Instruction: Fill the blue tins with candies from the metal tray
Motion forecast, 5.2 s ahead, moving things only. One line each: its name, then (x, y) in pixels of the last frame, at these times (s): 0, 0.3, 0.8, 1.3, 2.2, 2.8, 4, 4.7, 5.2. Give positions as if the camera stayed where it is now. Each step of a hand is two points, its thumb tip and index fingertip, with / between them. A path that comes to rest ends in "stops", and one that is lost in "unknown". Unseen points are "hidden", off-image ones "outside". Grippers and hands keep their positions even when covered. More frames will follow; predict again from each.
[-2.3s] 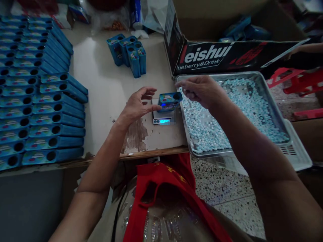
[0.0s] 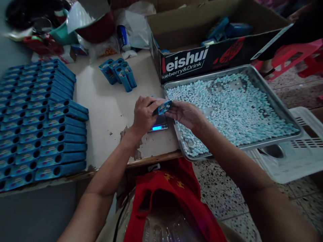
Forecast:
blue candy tin: (162, 108) (158, 109) (158, 110) (156, 103) (70, 107) (78, 106) (68, 102) stops
blue candy tin: (130, 75) (130, 75) (130, 75) (130, 75) (130, 77) (154, 111) (154, 110) (154, 109) (175, 97)
left hand: (157, 111)/(164, 104) (154, 112)/(162, 105) (155, 114)/(164, 107) (156, 106)/(154, 98) (70, 103)/(77, 98) (81, 105)/(77, 94) (136, 119)/(136, 101) (155, 117)/(148, 103) (173, 105)/(182, 104)
right hand: (167, 103)/(170, 102) (164, 108)/(166, 104) (164, 111)/(167, 104) (173, 104)/(173, 101) (135, 76)/(132, 79) (156, 111)/(158, 111) unknown

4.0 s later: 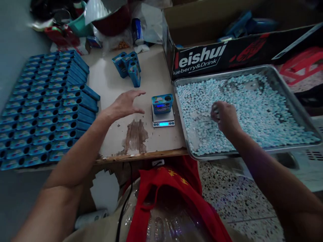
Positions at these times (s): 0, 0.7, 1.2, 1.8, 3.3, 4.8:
blue candy tin: (163, 104) (163, 103) (187, 92) (159, 101) (157, 106) (164, 103)
blue candy tin: (134, 73) (134, 73) (134, 73) (134, 73) (143, 80) (161, 109)
left hand: (144, 112)/(145, 94) (163, 111)/(157, 96) (183, 100)/(193, 100) (163, 105)/(153, 96) (150, 80)/(140, 75) (153, 102)/(151, 91)

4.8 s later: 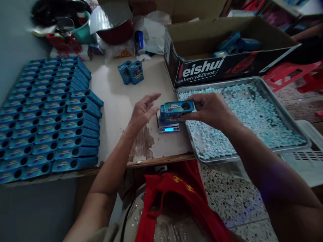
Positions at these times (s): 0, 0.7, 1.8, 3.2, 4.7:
blue candy tin: (180, 110) (92, 74) hidden (88, 89) (88, 89)
blue candy tin: (167, 118) (167, 118) (167, 118) (206, 104) (169, 112)
left hand: (162, 108)/(160, 98) (103, 72)/(89, 63) (134, 106)/(128, 77) (205, 112)/(204, 101) (158, 114)/(149, 104)
right hand: (173, 119)/(182, 111) (197, 103)/(199, 103) (192, 123)/(194, 104) (235, 76)/(222, 87) (185, 95)/(186, 99)

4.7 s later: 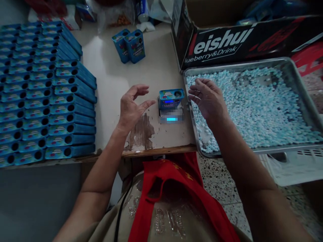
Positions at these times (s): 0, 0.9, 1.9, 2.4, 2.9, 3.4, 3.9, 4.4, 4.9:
blue candy tin: (171, 99) (208, 80) (195, 79) (196, 79) (171, 98) stops
left hand: (159, 101)/(148, 89) (208, 82)/(212, 85) (191, 83)/(197, 81) (190, 81)/(189, 72) (171, 103)/(161, 92) (162, 99)/(150, 86) (149, 97)/(136, 85) (157, 103)/(151, 95) (158, 103)/(152, 96)
right hand: (193, 79)/(193, 85) (207, 82)/(206, 82) (206, 79)/(201, 80) (206, 81)/(202, 82) (196, 82)/(199, 81) (194, 85)/(196, 85) (191, 76)/(192, 81) (179, 81)/(184, 89) (178, 96)/(181, 92)

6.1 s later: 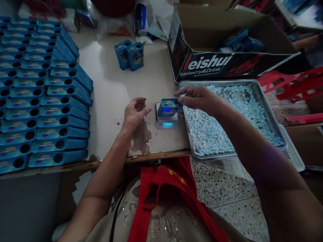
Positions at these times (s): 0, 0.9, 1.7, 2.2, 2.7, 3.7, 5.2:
blue candy tin: (171, 107) (171, 107) (171, 104) (88, 52) (83, 70) hidden (81, 62)
blue candy tin: (135, 56) (135, 56) (135, 56) (135, 56) (136, 63) (171, 107) (171, 107)
left hand: (152, 110)/(145, 102) (149, 102)/(141, 99) (174, 113)/(174, 102) (91, 51)/(92, 38) (90, 71)/(89, 66) (119, 72)/(118, 58) (146, 100)/(147, 96)
right hand: (174, 101)/(177, 99) (191, 97)/(194, 99) (175, 98)/(177, 103) (147, 68)/(144, 60) (141, 63)/(142, 66) unknown

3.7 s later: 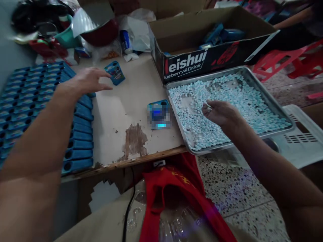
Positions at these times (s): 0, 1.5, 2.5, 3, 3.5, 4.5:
left hand: (111, 89)/(109, 77) (140, 108)/(139, 103) (139, 107)/(139, 105) (140, 108)/(140, 104) stops

